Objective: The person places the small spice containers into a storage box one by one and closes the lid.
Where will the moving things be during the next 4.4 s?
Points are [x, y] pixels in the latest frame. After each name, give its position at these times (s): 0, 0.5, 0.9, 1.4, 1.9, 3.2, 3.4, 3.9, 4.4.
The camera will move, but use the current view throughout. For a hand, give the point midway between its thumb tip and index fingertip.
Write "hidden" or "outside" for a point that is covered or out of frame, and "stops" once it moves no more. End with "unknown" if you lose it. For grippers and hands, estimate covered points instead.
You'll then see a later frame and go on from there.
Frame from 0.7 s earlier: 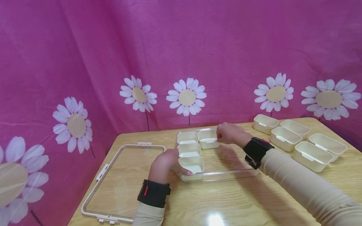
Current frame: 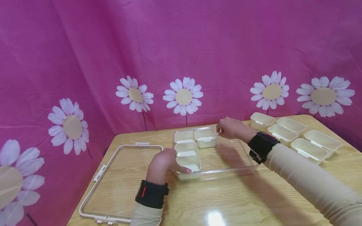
small cream spice container: [282, 134] [282, 134] [277, 136] [272, 137] [261, 139] [260, 137] [262, 130] [251, 120] [232, 134]
right hand: [221, 133] [257, 126] [278, 137] [276, 139] [268, 142] [268, 138] [270, 133] [260, 124] [242, 136]

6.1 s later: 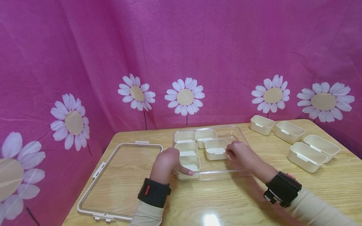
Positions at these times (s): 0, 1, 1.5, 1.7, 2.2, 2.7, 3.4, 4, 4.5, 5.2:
small cream spice container: [216, 149] [209, 150] stops
small cream spice container: [262, 125] [262, 125] [262, 125] [262, 125] [262, 125] [260, 122] [261, 125] [258, 134] stops
right hand: [230, 152] [222, 152] [220, 151] [221, 149] [240, 129] [263, 124] [264, 130] [266, 138] [264, 138] [262, 139]

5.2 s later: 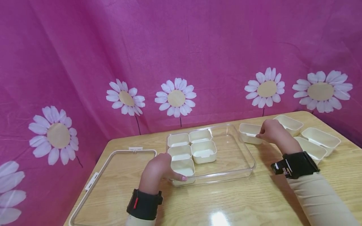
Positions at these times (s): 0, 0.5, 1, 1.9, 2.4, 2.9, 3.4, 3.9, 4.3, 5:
small cream spice container: [251, 133] [252, 125] [239, 123] [227, 159] [226, 164] [220, 167] [220, 167] [216, 166] [213, 166] [211, 166]
right hand: [258, 136] [258, 129] [247, 129] [238, 160] [238, 164] [238, 163] [233, 163] [229, 162] [225, 163] [226, 162]

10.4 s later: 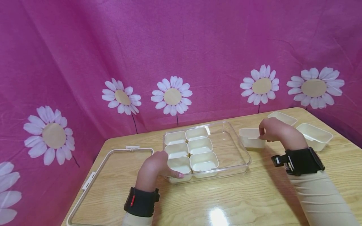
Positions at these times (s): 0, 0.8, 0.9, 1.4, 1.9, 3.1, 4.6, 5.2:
small cream spice container: hidden [237, 118] [232, 120] [222, 134] [223, 141] [222, 141] [218, 133] [218, 133]

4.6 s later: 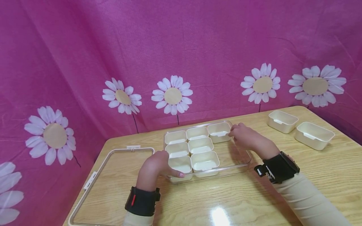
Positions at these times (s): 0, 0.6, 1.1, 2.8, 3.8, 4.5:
small cream spice container: [282, 121] [282, 121] [282, 121] [269, 126] hidden [259, 129]
right hand: [232, 137] [232, 138] [235, 129] [274, 128] unknown

